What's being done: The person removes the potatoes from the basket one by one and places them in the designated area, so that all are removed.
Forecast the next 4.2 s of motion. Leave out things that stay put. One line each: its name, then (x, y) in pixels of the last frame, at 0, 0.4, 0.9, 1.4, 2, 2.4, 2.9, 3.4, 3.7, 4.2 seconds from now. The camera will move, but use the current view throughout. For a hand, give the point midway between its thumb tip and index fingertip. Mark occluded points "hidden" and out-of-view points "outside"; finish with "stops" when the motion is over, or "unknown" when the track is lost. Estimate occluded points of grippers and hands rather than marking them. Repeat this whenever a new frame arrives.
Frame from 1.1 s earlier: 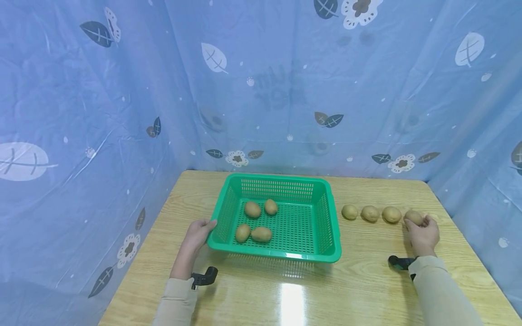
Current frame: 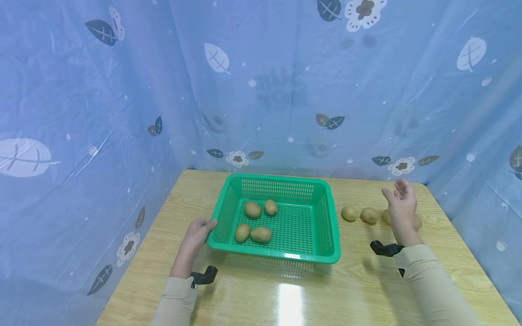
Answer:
right hand: (398, 182) (373, 174) (349, 166) (322, 166) (283, 182) (276, 192) (275, 201) (273, 204) stops

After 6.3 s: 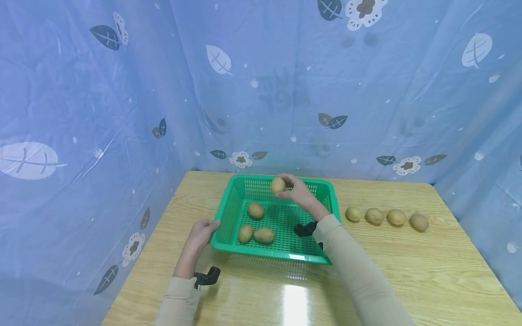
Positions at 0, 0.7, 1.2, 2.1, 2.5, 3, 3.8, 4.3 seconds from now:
small oval potato: (278, 186) (315, 181) (342, 189) (359, 227) (355, 234) stops
right hand: (277, 185) (315, 180) (343, 186) (362, 225) (358, 231) (358, 232) (362, 231) (369, 219)

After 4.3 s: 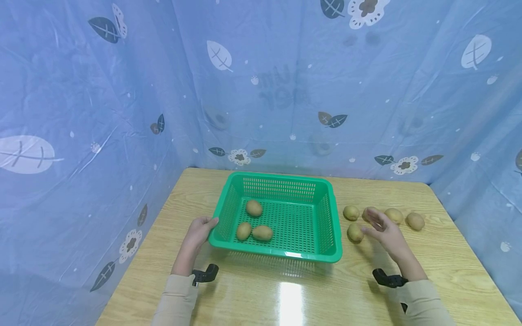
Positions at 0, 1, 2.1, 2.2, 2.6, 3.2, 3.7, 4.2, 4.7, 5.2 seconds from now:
right hand: (368, 218) (354, 196) (302, 182) (298, 182) (285, 184) (266, 202) (262, 221) (261, 231) (261, 234) (262, 235)

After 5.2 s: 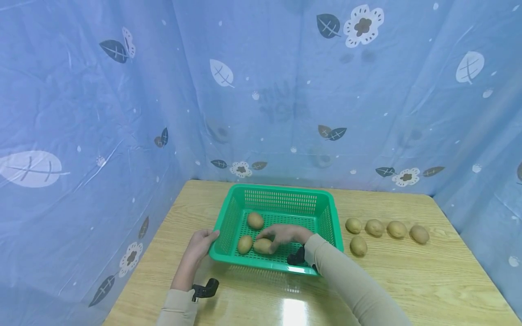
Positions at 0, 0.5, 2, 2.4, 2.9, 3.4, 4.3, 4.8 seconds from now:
elongated potato: (263, 246) (264, 244) (273, 203) (281, 195) (299, 187) (325, 187) (372, 222) (377, 238)
right hand: (263, 247) (264, 245) (273, 202) (282, 194) (302, 188) (328, 186) (377, 221) (382, 237)

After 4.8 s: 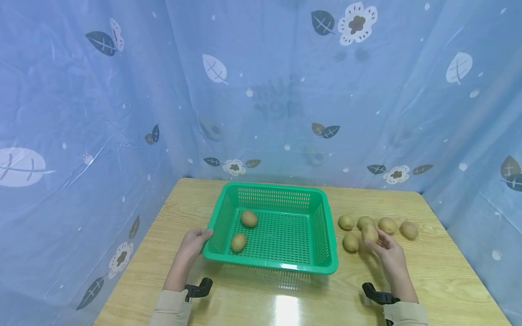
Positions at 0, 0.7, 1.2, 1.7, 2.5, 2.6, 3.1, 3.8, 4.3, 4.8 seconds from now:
right hand: (374, 234) (373, 240) (374, 240) (377, 242) (383, 232) (381, 229) (368, 216) (345, 199) (315, 188) (287, 184)

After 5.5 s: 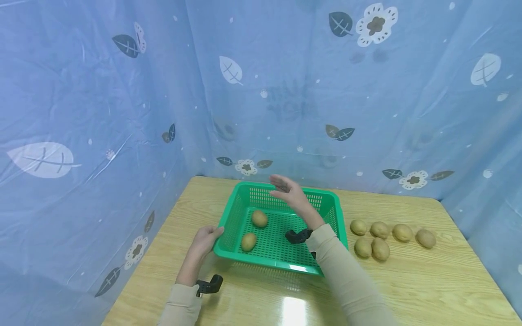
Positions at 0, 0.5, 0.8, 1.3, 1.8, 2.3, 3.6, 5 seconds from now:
plump brown potato: (259, 219) (259, 219) (259, 219) (259, 219) (260, 219) (260, 219) (268, 198) (355, 203)
right hand: (272, 184) (263, 195) (261, 203) (259, 212) (259, 215) (259, 218) (266, 197) (360, 201)

